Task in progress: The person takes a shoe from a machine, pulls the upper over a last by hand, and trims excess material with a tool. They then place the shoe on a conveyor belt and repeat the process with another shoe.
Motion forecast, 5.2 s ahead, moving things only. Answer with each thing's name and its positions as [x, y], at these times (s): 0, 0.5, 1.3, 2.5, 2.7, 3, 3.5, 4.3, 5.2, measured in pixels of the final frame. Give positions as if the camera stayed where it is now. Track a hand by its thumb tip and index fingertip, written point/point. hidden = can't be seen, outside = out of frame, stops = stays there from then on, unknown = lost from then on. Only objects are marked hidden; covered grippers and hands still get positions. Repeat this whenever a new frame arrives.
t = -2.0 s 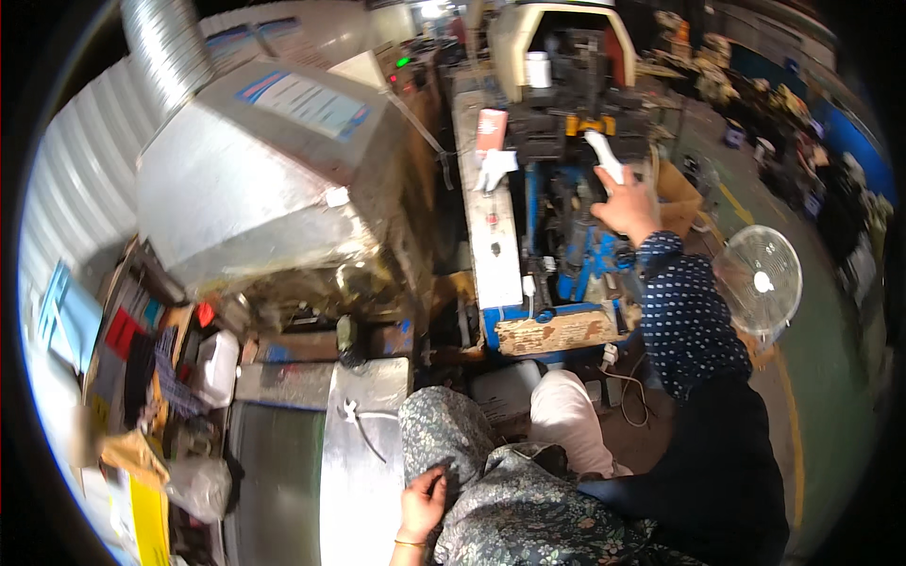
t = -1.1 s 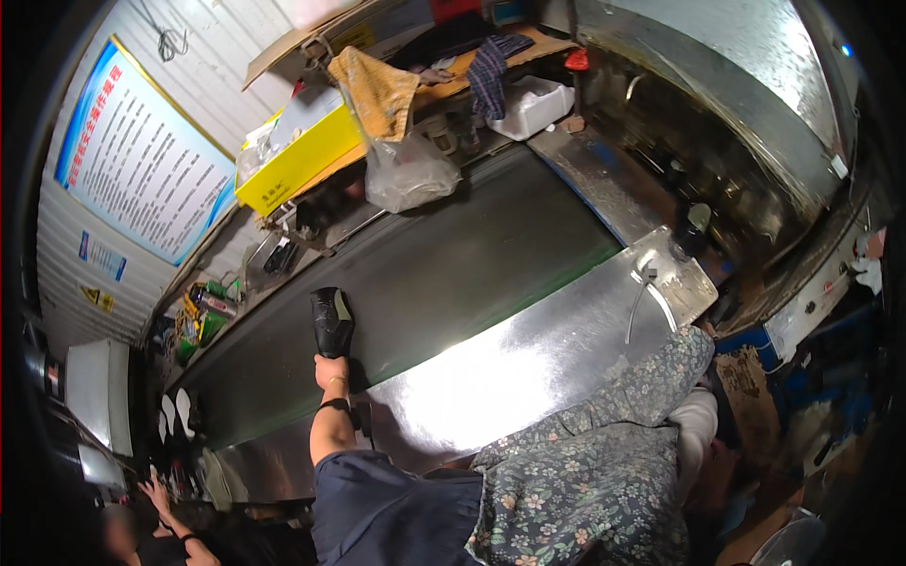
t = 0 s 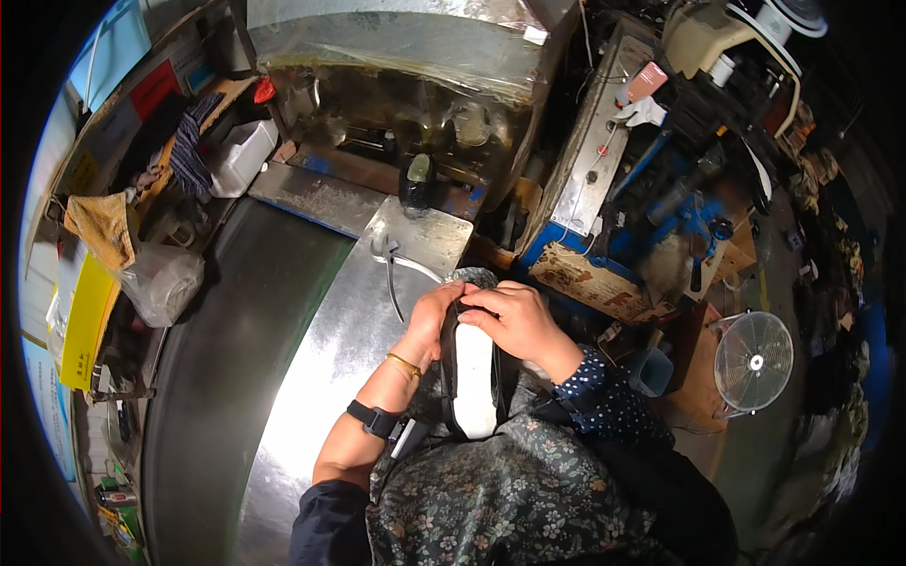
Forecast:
black leather shoe on a last: [755, 173] [755, 173] [755, 173] [755, 173] [755, 173] [748, 194] [656, 233] [338, 165] [345, 157]
black leather shoe on a last: [474, 368] [481, 352] [479, 373] [452, 360] [430, 345] [348, 332] [347, 343] [347, 343] [419, 292]
left hand: [454, 283]/[471, 292] [477, 313]/[474, 275] [457, 317]/[463, 302] [463, 419]/[452, 381] [415, 383]/[412, 356] [364, 405]/[352, 362] [449, 326]/[491, 327] [331, 180]/[315, 169] [407, 298]/[388, 264]
right hand: [469, 322]/[472, 302] [499, 342]/[493, 332] [485, 355]/[483, 334] [463, 262]/[434, 277] [486, 238]/[482, 230] [733, 211]/[755, 197] [654, 295]/[689, 248] [431, 358]/[424, 345] [440, 335]/[447, 281]

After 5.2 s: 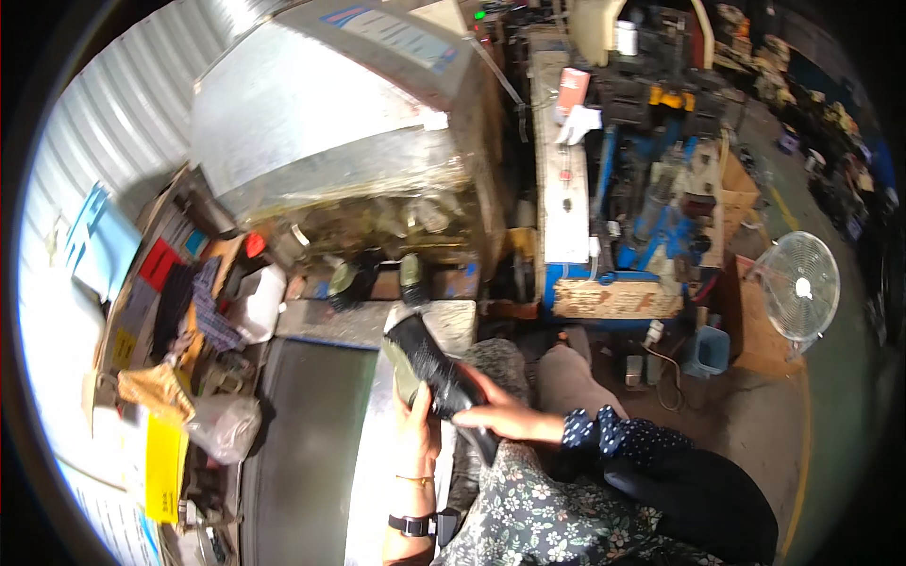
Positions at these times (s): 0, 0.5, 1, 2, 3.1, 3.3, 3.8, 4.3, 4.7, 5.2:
black leather shoe on a last: [436, 382] [701, 142] [692, 145] [655, 107] [688, 124] [688, 124] [688, 124] [679, 109] [688, 130] [699, 150]
black leather shoe on a last: [413, 279] [413, 279] [413, 279] [413, 279] [371, 277] stops
left hand: [425, 391]/[404, 367] [519, 429]/[523, 417] [517, 420]/[519, 413] [412, 451]/[406, 442] [378, 295]/[349, 286] [437, 332]/[433, 316] [518, 403]/[526, 390] [516, 399]/[530, 385] [512, 397]/[527, 387] [502, 382]/[514, 372]
right hand: [458, 415]/[456, 365] [702, 184]/[705, 146] [679, 192]/[683, 152] [676, 141]/[667, 116] [573, 409]/[565, 403] [571, 410]/[564, 404] [635, 157]/[635, 155] [668, 128]/[683, 105] [687, 177]/[697, 138] [698, 199]/[708, 153]

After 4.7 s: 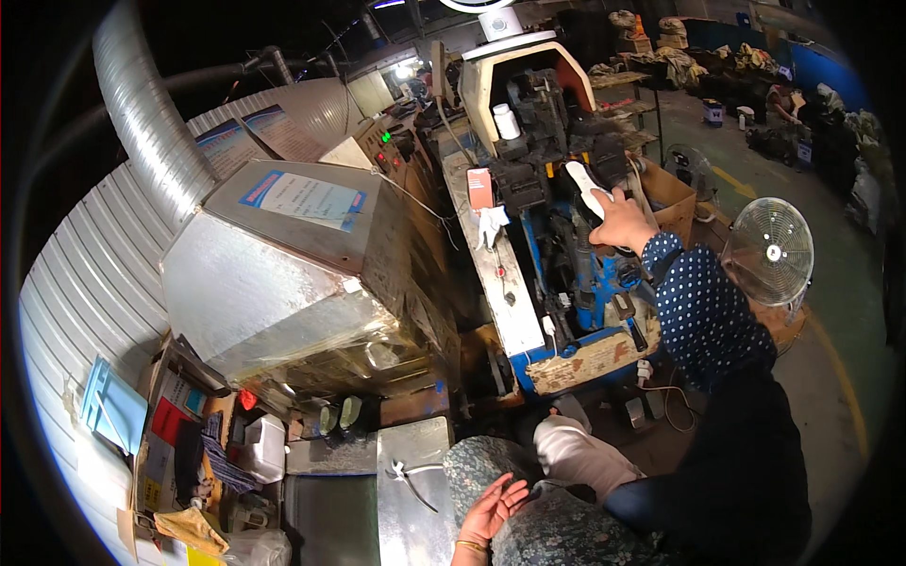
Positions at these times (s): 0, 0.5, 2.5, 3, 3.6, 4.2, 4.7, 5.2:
black leather shoe on a last: [585, 191] [598, 209] [407, 397] stops
black leather shoe on a last: hidden hidden outside [498, 519] [502, 508] [508, 516] [484, 509] [485, 509]
left hand: [497, 489]/[511, 476] [482, 480]/[493, 468] outside [435, 487]/[452, 472] [468, 485]/[447, 466] [476, 486]/[459, 475] [452, 499]/[454, 506] [427, 513]/[440, 499]
right hand: [598, 238]/[598, 193] [613, 256]/[609, 206] [474, 479]/[467, 474] [455, 494]/[447, 475] [516, 501]/[515, 491] [489, 494]/[496, 478] [484, 519]/[483, 484] [489, 517]/[474, 479]

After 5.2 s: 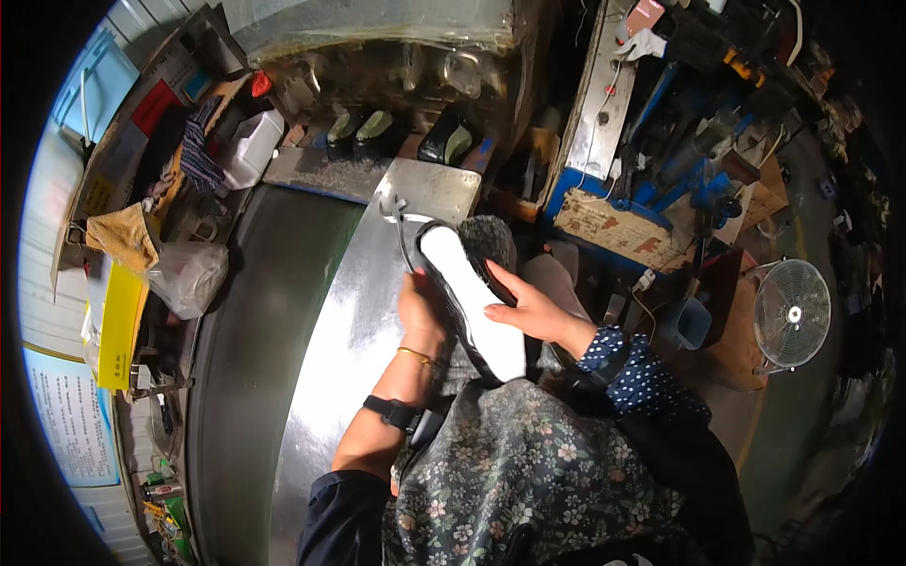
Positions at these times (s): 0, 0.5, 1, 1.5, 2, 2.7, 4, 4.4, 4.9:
black leather shoe on a last: [471, 301] [513, 376] [511, 372] [514, 358] [545, 368] [552, 363] [541, 360] [530, 353] [373, 289]
metal lasting pliers: [402, 224] [402, 224] [402, 224] [527, 215] [588, 345] [594, 341] [589, 337] [557, 329] [441, 199]
left hand: [402, 276]/[422, 266] [535, 371]/[537, 343] [534, 363]/[539, 334] [533, 355]/[540, 334] [555, 363]/[551, 332] [555, 359]/[556, 324] [557, 370]/[565, 336] [537, 359]/[541, 340] [396, 334]/[392, 296]
right hand: [482, 313]/[486, 259] [544, 349]/[538, 333] [402, 243]/[428, 223] [542, 263]/[549, 273] [599, 367]/[612, 372] [603, 371]/[612, 380] [590, 351]/[596, 373] [570, 344]/[578, 353] [443, 232]/[447, 218]

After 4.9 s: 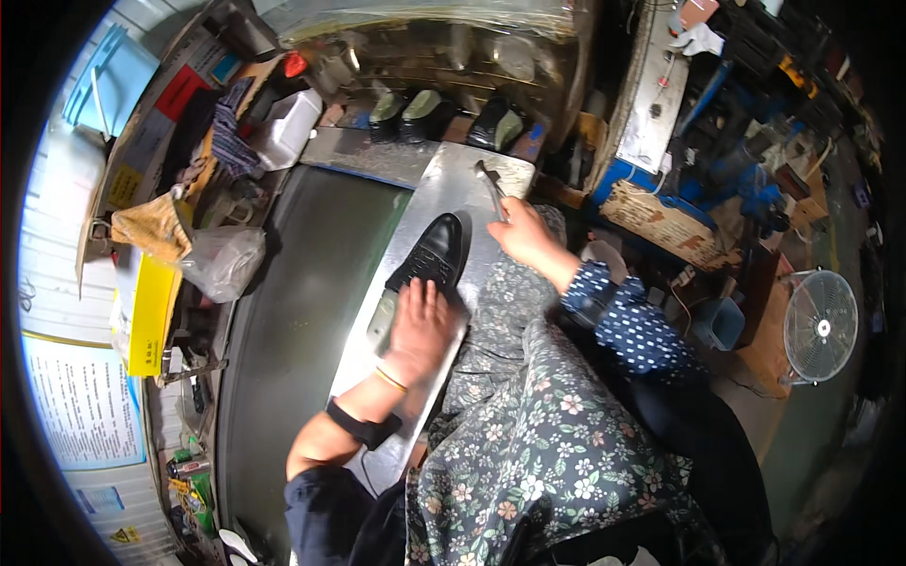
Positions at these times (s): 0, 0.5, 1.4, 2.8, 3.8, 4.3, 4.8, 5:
black leather shoe on a last: [498, 125] [498, 125] [476, 114] [458, 94] stops
black leather shoe on a last: [420, 280] [419, 299] hidden [422, 273] [569, 295] [835, 147] [828, 134] [829, 137]
metal lasting pliers: [493, 188] [452, 207] stops
left hand: [442, 326]/[439, 287] [473, 356]/[472, 339] [483, 132]/[465, 129] [437, 332]/[396, 277] [491, 264]/[507, 248] [546, 338]/[555, 325] [549, 333]/[554, 325] [551, 333]/[556, 323]
right hand: [495, 225]/[499, 209] [704, 185]/[701, 172] [604, 310]/[599, 306] [629, 273]/[624, 268] [594, 363]/[590, 300] [810, 172]/[824, 147] [798, 157]/[807, 129] [784, 169]/[801, 135]

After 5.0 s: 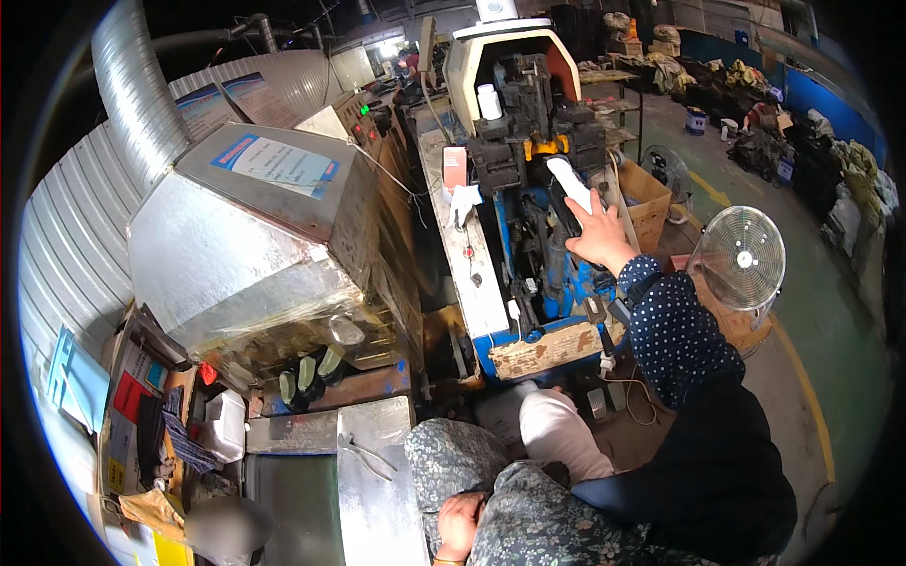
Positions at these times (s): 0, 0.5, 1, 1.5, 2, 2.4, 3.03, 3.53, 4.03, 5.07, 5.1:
black leather shoe on a last: [571, 191] [530, 204] [534, 203] [539, 202] stops
black leather shoe on a last: outside outside outside outside [378, 537] [405, 512] [442, 514] [452, 510] [422, 510] [460, 522] [461, 522]
metal lasting pliers: [365, 454] [365, 454] [365, 454] [365, 454] [365, 454] [365, 454] [365, 454] [365, 454] [365, 454] [466, 457] [478, 457]
left hand: [483, 506]/[482, 498] [452, 519]/[451, 510] outside outside [431, 535]/[384, 504] [421, 480]/[391, 449] [428, 482]/[412, 468] [403, 475]/[410, 458] [439, 506]/[403, 488] [481, 528]/[462, 526] [480, 527]/[462, 529]
right hand: [575, 245]/[570, 200] [569, 211]/[565, 175] unknown

